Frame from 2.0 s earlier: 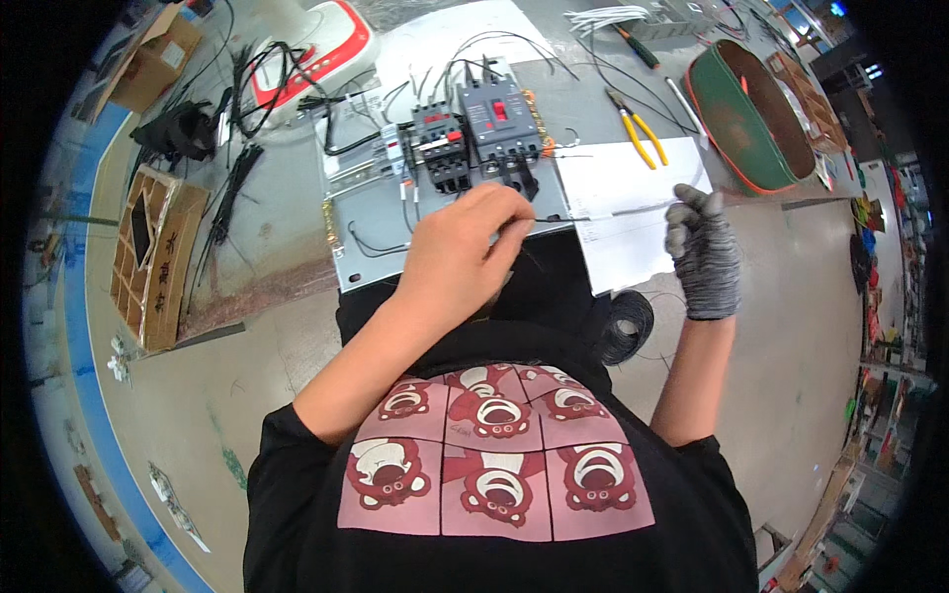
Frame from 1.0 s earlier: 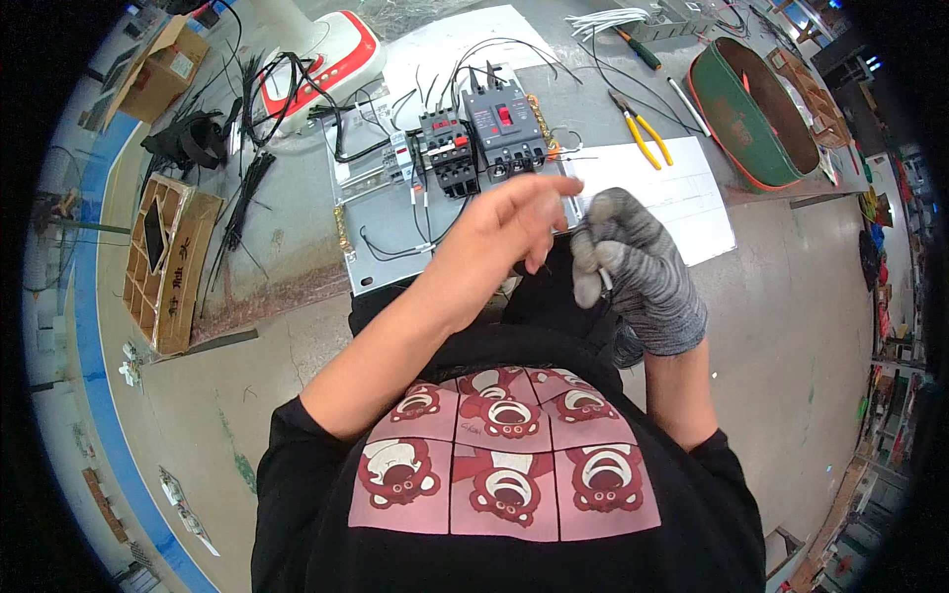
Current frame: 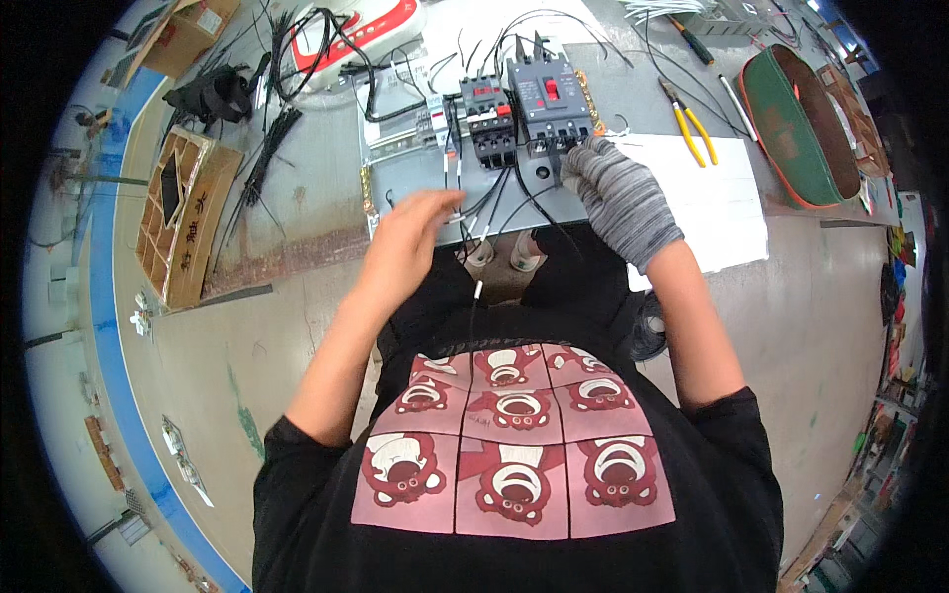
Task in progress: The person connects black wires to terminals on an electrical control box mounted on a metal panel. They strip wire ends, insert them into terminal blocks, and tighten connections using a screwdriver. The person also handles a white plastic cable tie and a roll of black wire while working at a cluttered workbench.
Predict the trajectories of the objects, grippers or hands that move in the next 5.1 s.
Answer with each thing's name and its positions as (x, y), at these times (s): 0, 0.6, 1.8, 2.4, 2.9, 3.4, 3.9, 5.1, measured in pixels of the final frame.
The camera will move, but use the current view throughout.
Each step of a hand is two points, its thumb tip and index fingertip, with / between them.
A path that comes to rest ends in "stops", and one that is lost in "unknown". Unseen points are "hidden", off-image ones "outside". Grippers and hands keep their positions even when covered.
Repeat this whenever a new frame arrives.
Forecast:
bundle of black wires with white sleeves: (498, 190) (523, 167) (473, 149) (461, 184) (503, 147) (494, 113) (490, 100) (501, 88)
black wrapping strip: (546, 215) (598, 164) (568, 161) (571, 168) (574, 165) (537, 172) (525, 172) (533, 174)
left hand: (449, 218)/(462, 201) (530, 140)/(543, 147) (504, 107)/(519, 128) (512, 109)/(524, 123) (513, 107)/(519, 129) (494, 111)/(487, 116) (487, 102)/(482, 106) (496, 104)/(492, 113)
right hand: (576, 178)/(575, 168) (583, 136)/(579, 123) (518, 93)/(517, 82) (520, 101)/(524, 86) (516, 103)/(523, 107) (518, 99)/(525, 93) (513, 95)/(518, 92) (509, 116)/(516, 107)

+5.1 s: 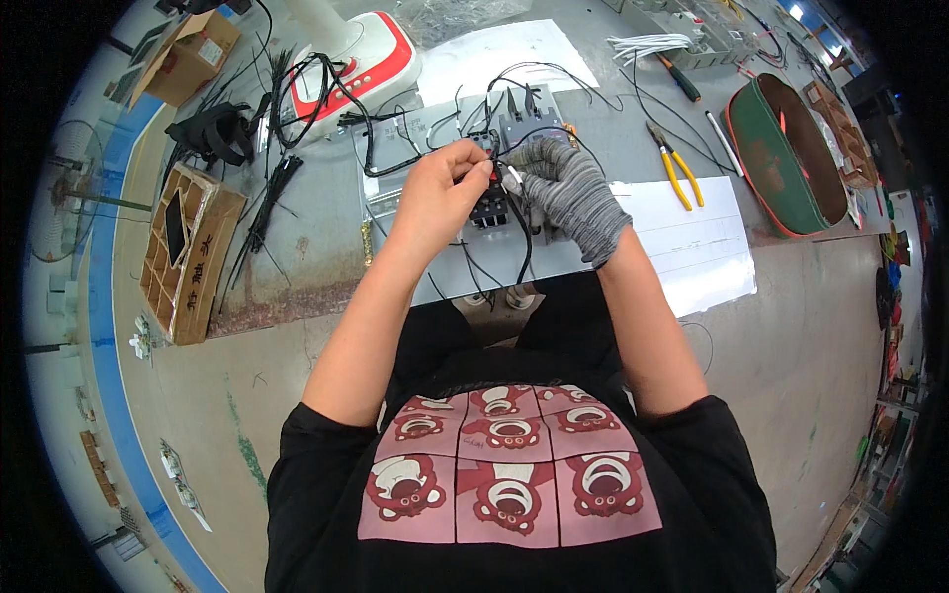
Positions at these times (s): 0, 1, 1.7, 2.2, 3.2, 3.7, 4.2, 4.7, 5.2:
black wrapping strip: (525, 234) hidden (509, 252) (509, 245) (536, 249) (541, 258) (528, 240) (549, 242) (527, 234)
left hand: (489, 167)/(486, 176) (494, 161)/(494, 167) (491, 163)/(495, 166) stops
right hand: (502, 179)/(509, 168) (507, 211)/(511, 200) (518, 164)/(520, 159) (497, 161)/(506, 168) (504, 171)/(512, 172) (502, 175)/(508, 172) (507, 173)/(516, 179) (519, 176)/(520, 166) (517, 167)/(522, 156)

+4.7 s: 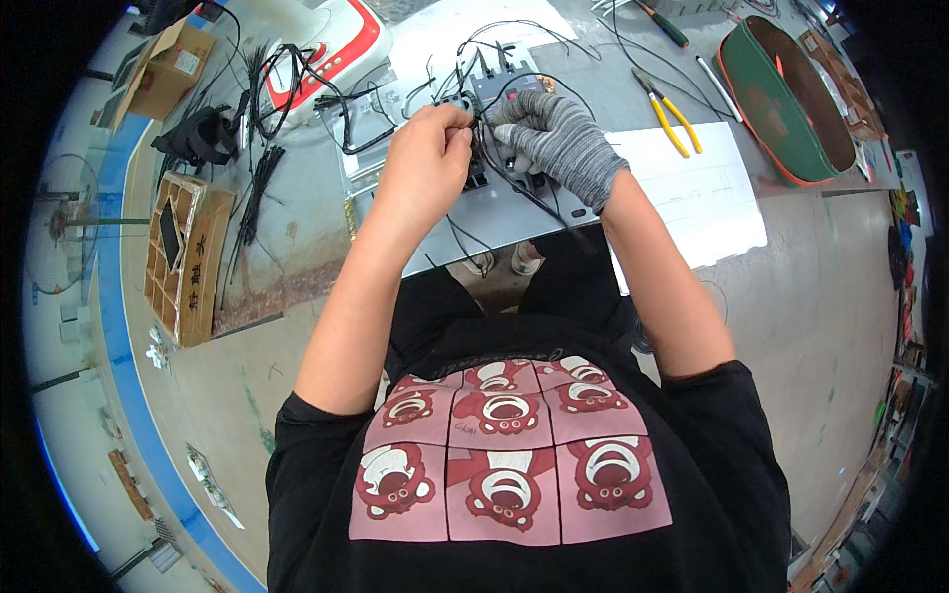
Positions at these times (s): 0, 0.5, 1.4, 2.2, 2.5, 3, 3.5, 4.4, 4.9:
bundle of black wires with white sleeves: (477, 139) (472, 136) (474, 137) (467, 142) (467, 138) (470, 136) (477, 132) (457, 119) (460, 126)
black wrapping strip: (534, 199) (510, 193) (524, 189) (509, 180) (513, 187) (492, 205) (518, 178) (503, 166) (508, 186)
single black wire with white sleeve: hidden hidden hidden hidden hidden (524, 247) (432, 320) (360, 420) (360, 420)
left hand: (464, 132)/(461, 120) (461, 130)/(462, 121) (469, 131)/(470, 125) (463, 129)/(466, 124) (465, 134)/(462, 128) (461, 137)/(463, 131) (464, 140)/(461, 130) (447, 119)/(460, 114) (455, 110)/(463, 105)
right hand: (493, 133)/(495, 123) (491, 124)/(497, 113) (488, 129)/(500, 122) (501, 134)/(513, 121) (480, 118)/(482, 124) (555, 136)/(557, 146) (663, 304)/(603, 256) (474, 114)/(478, 127) (465, 128)/(479, 128)

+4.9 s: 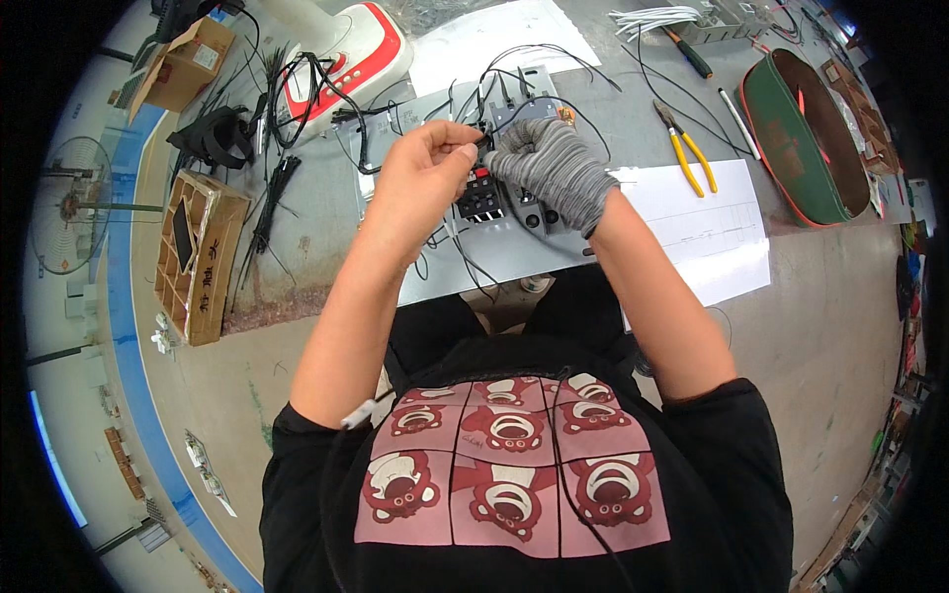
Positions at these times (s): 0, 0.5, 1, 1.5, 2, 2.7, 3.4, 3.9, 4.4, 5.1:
bundle of black wires with white sleeves: (477, 160) (481, 185) (482, 190) (512, 173) (489, 180) (494, 216) (502, 234) (499, 229) (496, 208) (501, 225)
black wrapping strip: (522, 222) (494, 247) (506, 241) (545, 247) (581, 253) hidden hidden hidden hidden hidden
left hand: (473, 147)/(481, 139) (479, 163)/(485, 152) (474, 158)/(467, 148) (503, 180)/(496, 162) (482, 173)/(479, 160) (460, 127)/(480, 128) (474, 124)/(485, 135) (437, 144)/(446, 140) (487, 216)/(501, 200) (500, 224)/(484, 204)
right hand: (482, 161)/(496, 160) (493, 130)/(493, 160) (488, 129)/(489, 151) (483, 153)/(479, 161) (497, 156)/(497, 163) (514, 197)/(508, 181) (522, 230)/(514, 216) (527, 222)/(517, 202) (522, 213)/(520, 202) (496, 193)/(506, 206)

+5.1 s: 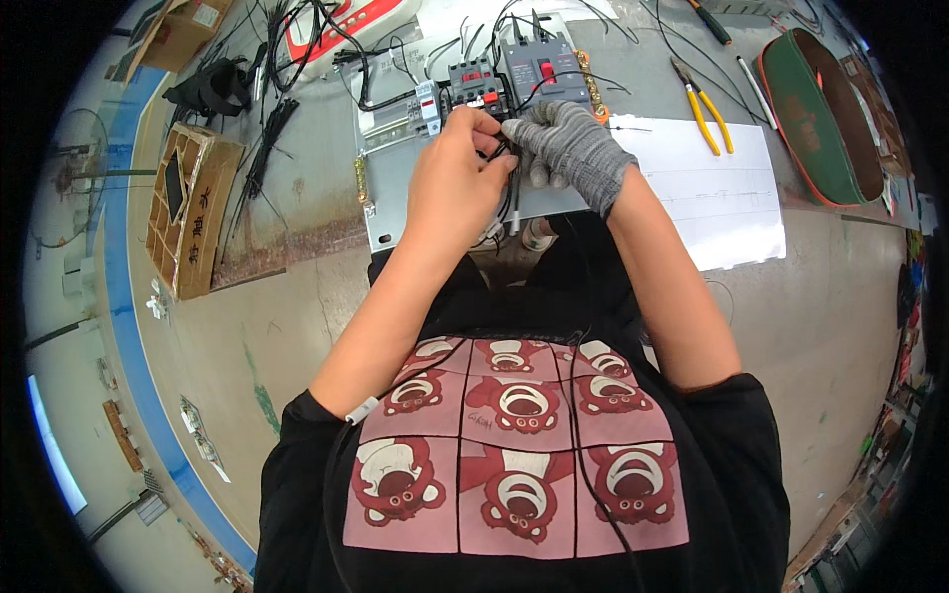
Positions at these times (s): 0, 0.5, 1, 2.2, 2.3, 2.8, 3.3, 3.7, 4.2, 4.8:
bundle of black wires with white sleeves: (509, 160) (507, 142) (516, 180) (532, 207) (533, 204) (526, 203) (518, 181) (516, 188) stops
left hand: (509, 158)/(492, 137) (505, 137)/(478, 154) (513, 195)/(506, 170) (377, 84)/(393, 80) (370, 109)/(385, 102) (389, 107)/(422, 95) (482, 63)/(482, 75) (500, 64)/(471, 71) (506, 56)/(478, 73) (481, 31)/(479, 45)
right hand: (505, 127)/(514, 142) (502, 124)/(508, 145) (530, 151)/(535, 135) (544, 210)/(547, 184) (544, 209)/(548, 182) (549, 219)/(533, 160) (545, 228)/(530, 177) (542, 223)/(527, 168) (539, 205)/(526, 162) (531, 196)/(528, 177)

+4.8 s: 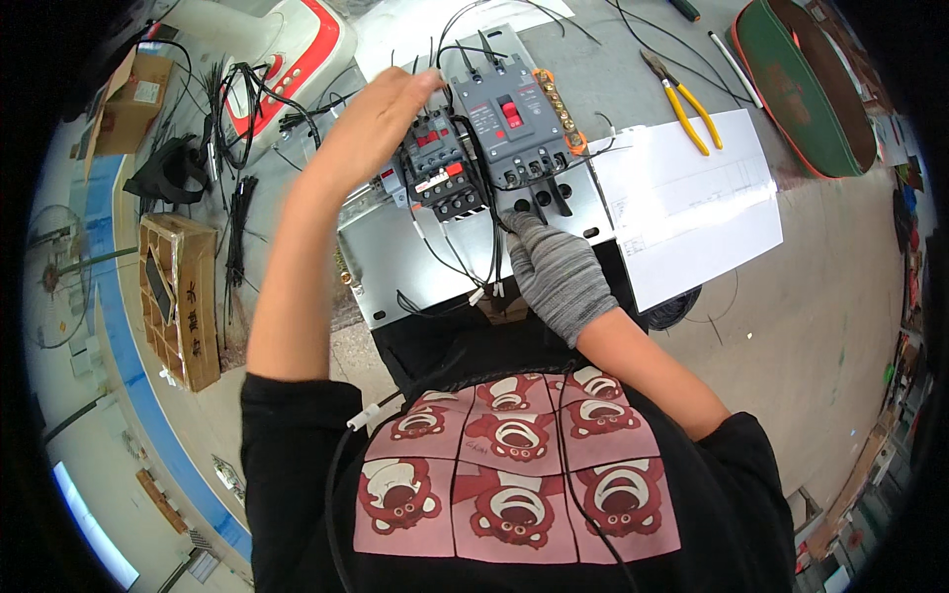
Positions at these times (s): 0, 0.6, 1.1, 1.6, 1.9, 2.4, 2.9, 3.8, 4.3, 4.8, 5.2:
bundle of black wires with white sleeves: (495, 237) (489, 219) (492, 226) (495, 220) (491, 217) (482, 224) (483, 221) (482, 221) (481, 207) stops
single black wire with white sleeve: (363, 418) (363, 418) (363, 418) (410, 468) (443, 394) (481, 225) (443, 201) (443, 208) (446, 228) (454, 294) (435, 297)
left hand: (425, 75)/(428, 86) (481, 213)/(495, 228) (484, 225)/(485, 225) (483, 228)/(487, 215) (477, 224)/(485, 209) (475, 220)/(482, 205) (475, 221)/(483, 203) (479, 222)/(483, 205) (474, 214)/(480, 200) (496, 234)/(483, 198) (473, 217)/(480, 200)
right hand: (517, 243)/(511, 221) (499, 256)/(494, 242) (513, 227)/(513, 211) outside/(516, 559) (574, 436)/(543, 412) (580, 196)/(570, 188) (492, 192)/(497, 185) (487, 191)/(494, 180) (511, 191)/(503, 173) (498, 183)/(490, 155) (493, 179)/(485, 151)

